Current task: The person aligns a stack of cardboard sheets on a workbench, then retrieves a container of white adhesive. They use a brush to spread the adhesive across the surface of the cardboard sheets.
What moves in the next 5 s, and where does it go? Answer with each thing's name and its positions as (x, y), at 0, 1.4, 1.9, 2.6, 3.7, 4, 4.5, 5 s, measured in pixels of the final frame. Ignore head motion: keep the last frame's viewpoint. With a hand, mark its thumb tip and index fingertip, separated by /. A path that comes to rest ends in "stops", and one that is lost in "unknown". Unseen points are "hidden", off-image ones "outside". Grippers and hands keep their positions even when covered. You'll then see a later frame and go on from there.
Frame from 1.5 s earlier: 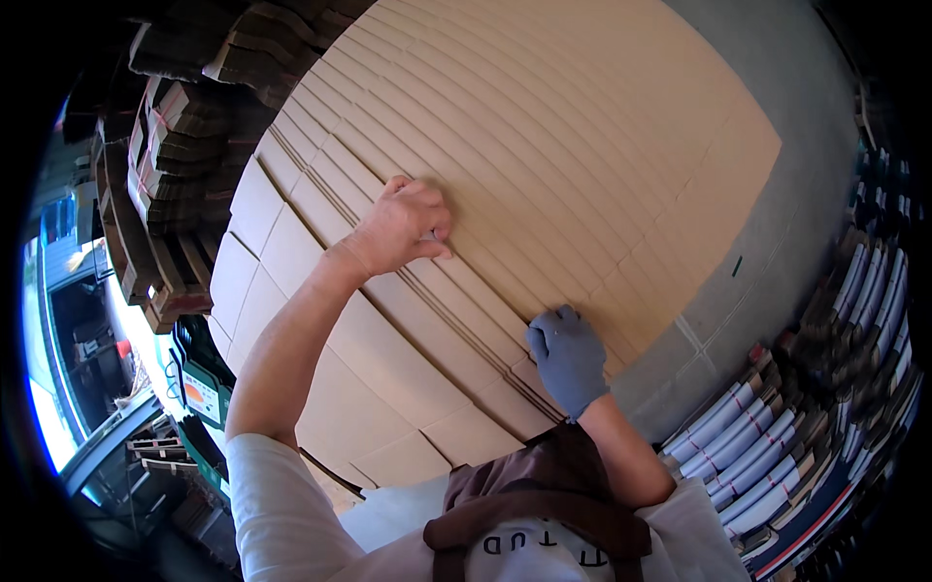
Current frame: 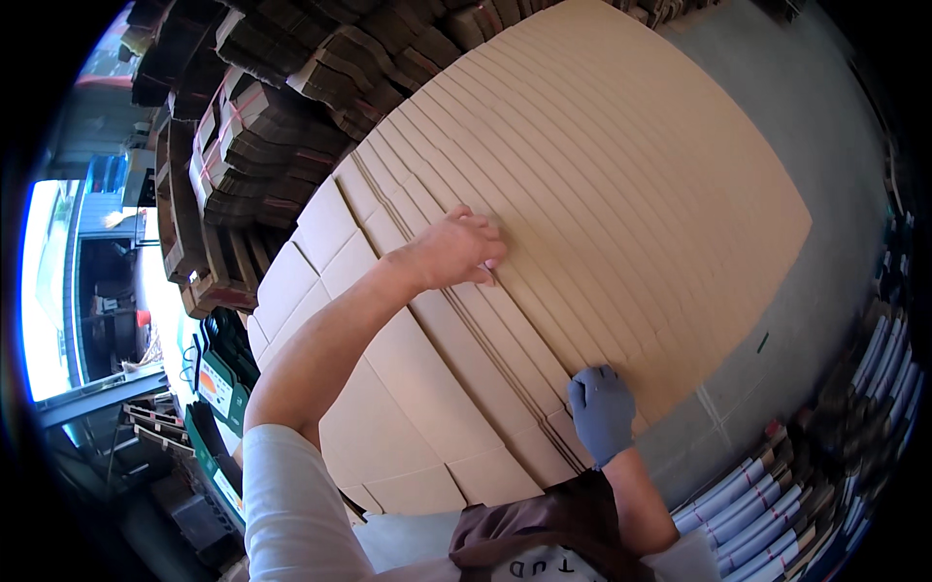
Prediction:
fanned stack of brown cardboard sheets: (532, 240) (542, 284) (545, 291) (541, 268) (527, 280) (530, 296) (538, 294) (540, 298)
left hand: (487, 286)/(486, 268) (476, 303)/(482, 282) (470, 305)/(476, 285) (480, 307)/(483, 285) (488, 339)/(489, 322) (490, 367)/(495, 349) stops
right hand: (575, 382)/(581, 386) (569, 424)/(578, 420) (569, 418)/(576, 419) (575, 413)/(581, 416) (530, 367)/(532, 335) (553, 393)/(560, 373) (562, 440)/(569, 440) (558, 441)/(564, 440)

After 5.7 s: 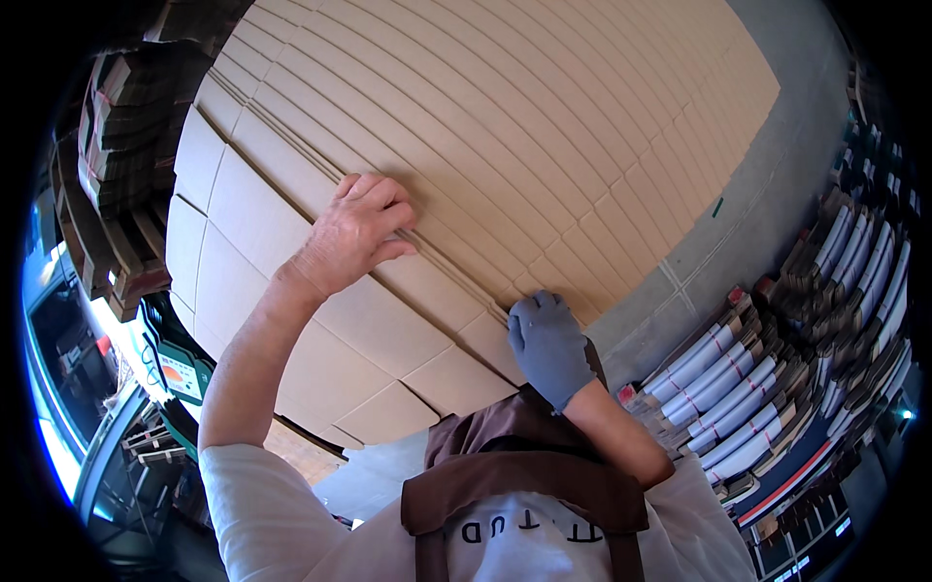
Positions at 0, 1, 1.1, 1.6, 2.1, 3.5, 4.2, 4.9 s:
fanned stack of brown cardboard sheets: (459, 167) (420, 154) (423, 160) (397, 128) (391, 130) (393, 131) (388, 137) (386, 136)
left hand: (407, 254)/(402, 228) (415, 251)/(410, 225) (416, 251)/(410, 226) (413, 253)/(406, 230) (415, 255)/(403, 233) (411, 265)/(397, 243) (409, 266)/(395, 245) (404, 270)/(392, 250)
right hand: (513, 321)/(521, 318) (522, 296)/(538, 283) (512, 271)/(522, 235) (462, 258)/(458, 206) (465, 257)/(462, 204) (470, 257)/(464, 203) (442, 265)/(441, 207) (447, 266)/(444, 205)

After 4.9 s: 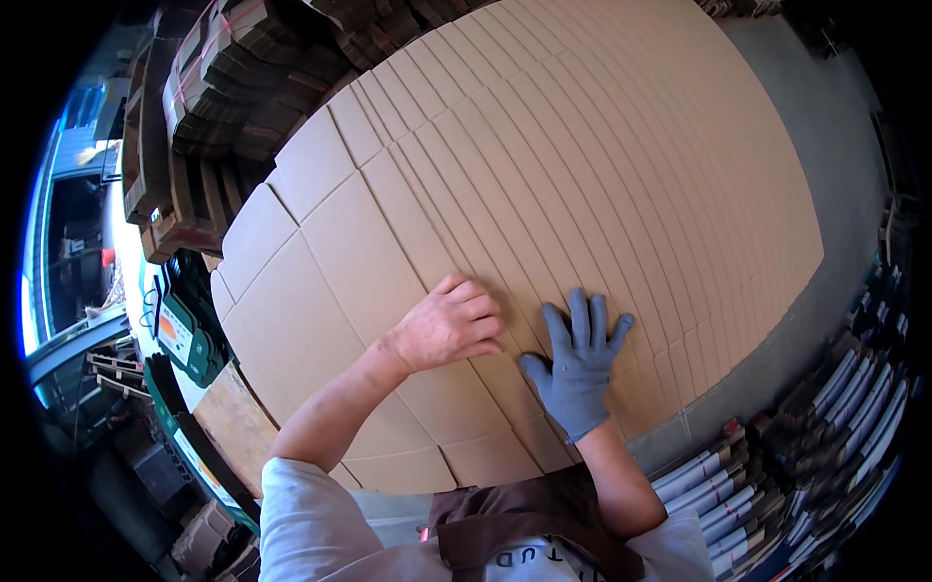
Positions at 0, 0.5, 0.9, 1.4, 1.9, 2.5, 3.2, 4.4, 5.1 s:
fanned stack of brown cardboard sheets: (517, 226) (516, 228) (515, 231) (521, 239) (497, 233) (510, 225) stops
left hand: (497, 354)/(492, 333) (492, 359)/(488, 338) (488, 361)/(486, 339) (489, 357)/(485, 335) (481, 346)/(473, 303) unknown
right hand: (527, 359)/(550, 309) (528, 359)/(550, 308) (530, 360)/(552, 308) (532, 354)/(555, 305) (515, 366)/(537, 317) (516, 365)/(535, 315) (513, 364)/(529, 316) (511, 358)/(528, 313) (618, 372)/(625, 330)

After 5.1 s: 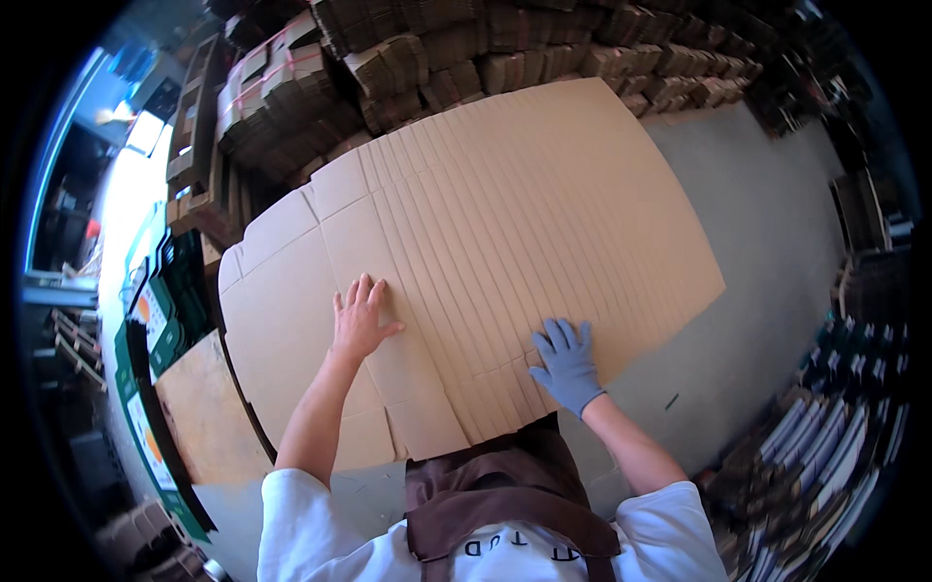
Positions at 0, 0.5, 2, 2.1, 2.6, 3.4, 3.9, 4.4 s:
fanned stack of brown cardboard sheets: (466, 262) (466, 262) (462, 276) (461, 275) (463, 278) (502, 256) stops
left hand: (397, 329)/(379, 281) (392, 330)/(373, 278) (409, 316)/(387, 267) (408, 315)/(386, 267) (405, 317)/(384, 269) (395, 323)/(379, 274) (368, 338)/(348, 292) (372, 313)/(351, 278)
right hand: (532, 370)/(536, 335) (560, 336)/(563, 308) (471, 389)/(475, 390) (470, 387)/(475, 389) (468, 386)/(475, 385) (480, 365)/(480, 336) (668, 236)/(671, 227) (700, 368)/(700, 367)

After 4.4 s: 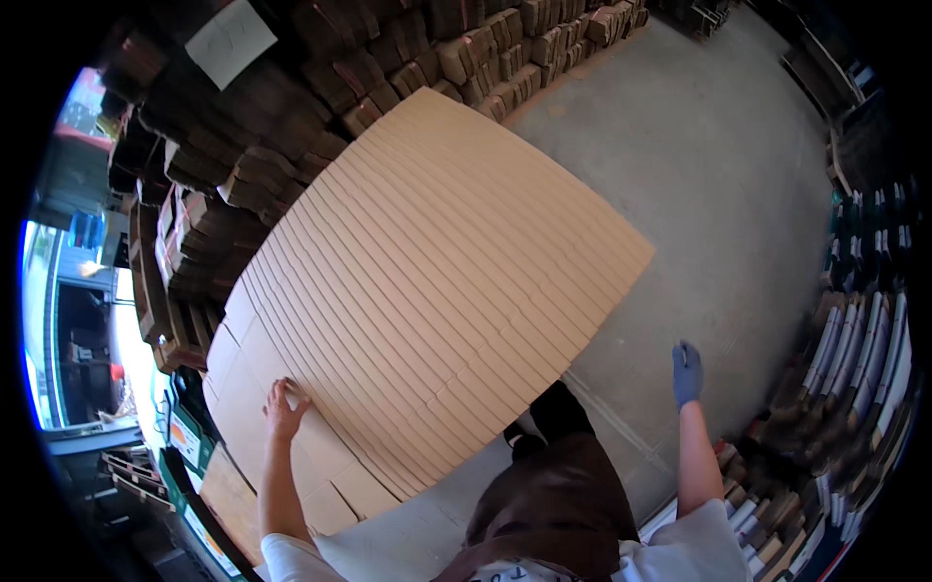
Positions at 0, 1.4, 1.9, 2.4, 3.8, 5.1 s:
green plastic-lined bowl of white glue: hidden (489, 341) (489, 341) hidden (468, 323) (622, 443)
wooden-handled glue brush: hidden (479, 393) (479, 393) (474, 393) (546, 466) (637, 472)
left hand: (308, 405)/(284, 382) (504, 496)/(505, 485) (475, 428)/(473, 420) (450, 408)/(449, 394) (470, 339)/(470, 336) (583, 453)/(579, 447)
right hand: (675, 348)/(679, 344) (539, 457)/(539, 456) (499, 417)/(501, 414) (483, 396)/(483, 394) (563, 482)/(558, 483) (628, 469)/(633, 459)

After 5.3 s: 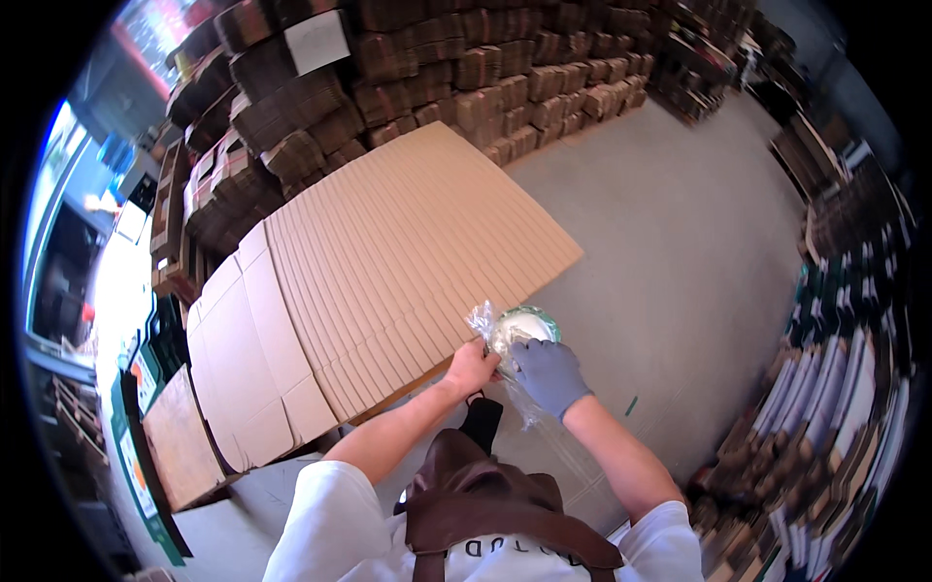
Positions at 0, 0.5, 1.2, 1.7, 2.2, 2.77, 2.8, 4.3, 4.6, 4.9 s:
green plastic-lined bowl of white glue: (524, 338) (436, 253) (390, 244) (327, 264) stops
wooden-handled glue brush: (518, 343) (461, 230) (394, 237) (346, 248) (341, 239) (345, 248) (345, 248) (387, 205) (508, 148) (405, 216)
left hand: (495, 358)/(493, 357) (419, 282)/(418, 282) (389, 277)/(391, 278) (331, 288)/(336, 288) (323, 294)/(331, 293) (328, 325)/(337, 330) (331, 325)/(340, 331) (423, 302)/(414, 283) (425, 304)/(416, 284) (418, 311)/(410, 289)
right hand: (518, 366)/(520, 356) (459, 227)/(460, 232) (403, 241)/(396, 235) (358, 229)/(356, 234) (350, 221)/(349, 227) (368, 235)/(361, 242) (367, 236)/(360, 242) (404, 193)/(400, 199) (508, 146)/(506, 153) (417, 209)/(417, 216)

